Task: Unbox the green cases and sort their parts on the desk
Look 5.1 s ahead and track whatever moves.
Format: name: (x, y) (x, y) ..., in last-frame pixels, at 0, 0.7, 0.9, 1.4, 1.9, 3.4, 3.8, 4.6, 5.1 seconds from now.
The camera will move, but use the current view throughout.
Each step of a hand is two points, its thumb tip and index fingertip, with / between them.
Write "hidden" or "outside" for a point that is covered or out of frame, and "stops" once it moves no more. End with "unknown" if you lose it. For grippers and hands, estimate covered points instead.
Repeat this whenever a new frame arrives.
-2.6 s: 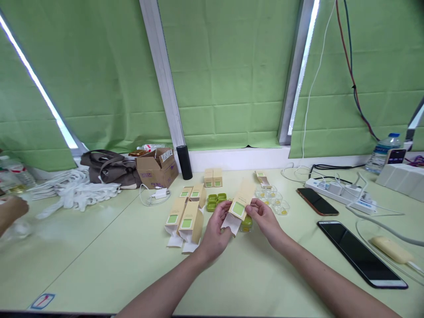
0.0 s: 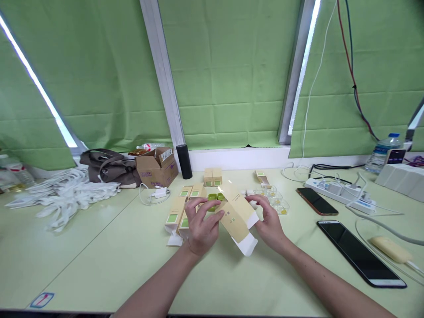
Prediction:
tan carton with green label: (237, 215) (224, 193) (224, 199) (223, 189) (246, 176) (249, 172) stops
green case shell: (246, 220) (246, 220) (246, 220) (246, 220) (246, 220) (246, 220) (246, 220) (234, 206) (230, 201)
clear plastic case cover: hidden (245, 227) (245, 227) (245, 227) (245, 227) (245, 227) (245, 227) (234, 204) (226, 203)
left hand: (216, 211)/(225, 216) (221, 204)/(215, 206) (220, 202)/(212, 205) (221, 200)/(220, 198) (226, 205)/(225, 204) (229, 208)/(228, 208) (230, 218)/(231, 210) (234, 218)/(226, 202) (226, 206)/(227, 201)
right hand: (247, 214)/(245, 200) (248, 209)/(247, 204) (243, 216)/(239, 209) (240, 209)/(234, 205) (252, 177)/(248, 178) (251, 180)/(250, 179) (256, 207)/(245, 193) (237, 206)/(235, 201) (245, 207)/(239, 198)

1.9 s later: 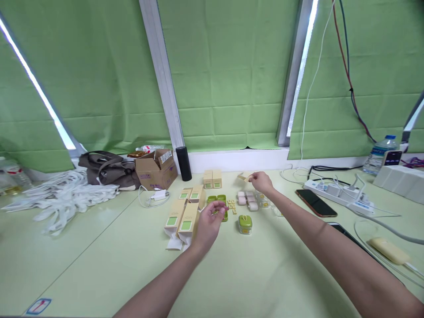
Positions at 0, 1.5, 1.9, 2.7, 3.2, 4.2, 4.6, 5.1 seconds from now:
green case shell: (245, 223) (245, 223) (245, 223) (235, 209) (230, 204) (233, 210) (235, 213) (232, 217)
clear plastic case cover: (245, 231) (245, 231) (245, 231) (234, 207) (227, 205) (226, 215) (234, 220) (234, 221)
small yellow ring clip: (244, 219) (244, 219) (244, 219) hidden hidden (239, 207) (234, 207) hidden
left hand: (227, 207)/(225, 206) (229, 211)/(228, 210) (230, 220)/(232, 213) (235, 220)/(227, 204) (226, 209)/(227, 203) (229, 221)/(230, 204) (236, 226)/(233, 206) (228, 212)/(229, 217)
right hand: (252, 179)/(248, 180) (251, 182)/(250, 181) (256, 209)/(245, 195) (238, 209)/(235, 203) (245, 209)/(239, 200) (239, 214)/(240, 207) (235, 220)/(240, 204) (234, 225)/(235, 204)

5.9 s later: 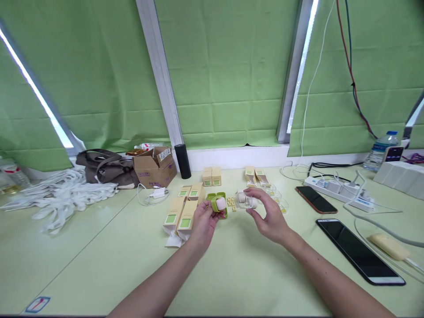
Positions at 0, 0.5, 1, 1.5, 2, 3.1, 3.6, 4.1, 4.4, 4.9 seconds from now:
green case shell: (217, 204) (220, 205) (220, 206) (221, 207) (225, 209) (233, 211) (232, 209) (230, 213) stops
clear plastic case cover: (247, 201) (266, 201) (269, 208) stops
white rounded insert: (221, 203) (223, 205) (223, 205) (225, 207) (227, 209) (231, 217) (233, 216) stops
left hand: (217, 204)/(214, 203) (219, 205)/(216, 205) (220, 205)/(217, 204) (221, 207)/(219, 205) (227, 211)/(227, 206) (235, 220)/(232, 204) (236, 223)/(224, 208) (235, 214)/(231, 207) (233, 214)/(232, 204) (230, 215)/(233, 207)
right hand: (249, 208)/(245, 197) (274, 198)/(270, 202) (281, 207)/(276, 212) (281, 206)/(275, 208) (235, 222)/(232, 201) (244, 217)/(237, 200) (241, 222)/(236, 212) (239, 216)/(232, 208) (238, 217)/(230, 209) (238, 219)/(229, 207)

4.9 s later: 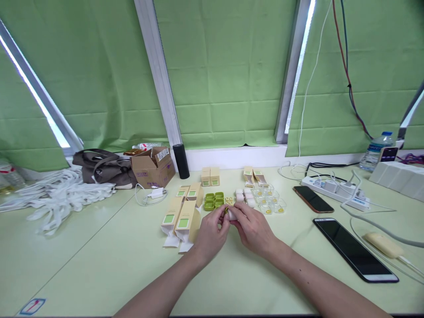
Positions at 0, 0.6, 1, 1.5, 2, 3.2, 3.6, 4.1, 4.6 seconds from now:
white rounded insert: (232, 214) (230, 213) (230, 213) (236, 211) (250, 195) (249, 201) (246, 197) (242, 205) (241, 205)
left hand: (228, 215)/(231, 207) (225, 213)/(233, 216) (225, 213)/(234, 216) (233, 217)/(231, 204) (228, 212)/(224, 202) (226, 210)/(221, 199) stops
right hand: (236, 219)/(227, 207) (235, 218)/(226, 207) (234, 218)/(226, 207) (238, 215)/(231, 205) (254, 194)/(245, 194) (246, 204)/(249, 187) (249, 201)/(244, 190) (249, 206)/(238, 199) (248, 206)/(240, 206)

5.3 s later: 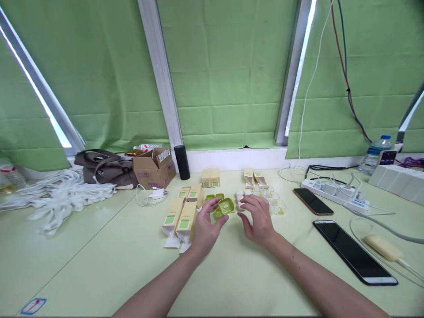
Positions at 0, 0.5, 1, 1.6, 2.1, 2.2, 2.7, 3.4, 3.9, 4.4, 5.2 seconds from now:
green case shell: (226, 206) (230, 210) (233, 217) (235, 215) (235, 216) (235, 216) (236, 212) (233, 213) stops
small yellow ring clip: hidden (235, 218) (231, 216) (227, 214) (227, 216) (227, 216) (230, 209) hidden hidden hidden (235, 217)
left hand: (228, 214)/(222, 199) (230, 213)/(231, 213) (226, 211)/(231, 230) (228, 217)/(230, 211) (228, 216)/(229, 217) (228, 217)/(229, 219) (231, 219)/(229, 205) (231, 219)/(231, 205) (230, 222)/(234, 208) stops
right hand: (244, 213)/(239, 207) (235, 223)/(235, 205) (232, 225)/(231, 204) (234, 222)/(232, 207) (234, 223)/(231, 208) (234, 224)/(231, 208) (237, 218)/(230, 202) (239, 219)/(233, 210) (240, 215)/(230, 214) (241, 214)/(235, 217) (241, 218)/(233, 222)

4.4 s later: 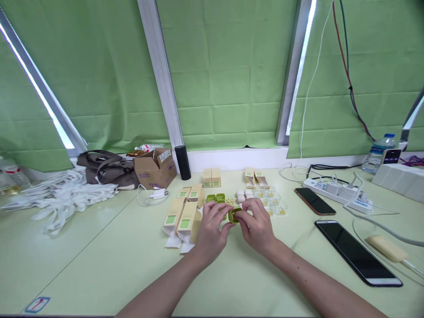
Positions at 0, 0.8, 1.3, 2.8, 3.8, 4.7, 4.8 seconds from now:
green case shell: (235, 216) (235, 215) (234, 213) (215, 199) (210, 212) stops
left hand: (230, 220)/(234, 208) (231, 221)/(233, 208) (231, 219)/(231, 206) (213, 201)/(211, 206) (201, 214)/(206, 222) (202, 219)/(208, 226) (203, 219)/(208, 226)
right hand: (242, 214)/(235, 217) (241, 218)/(234, 222) (242, 220)/(233, 225) (233, 210)/(232, 210) (239, 220)/(228, 218) (237, 231)/(236, 234) (237, 231)/(236, 235)

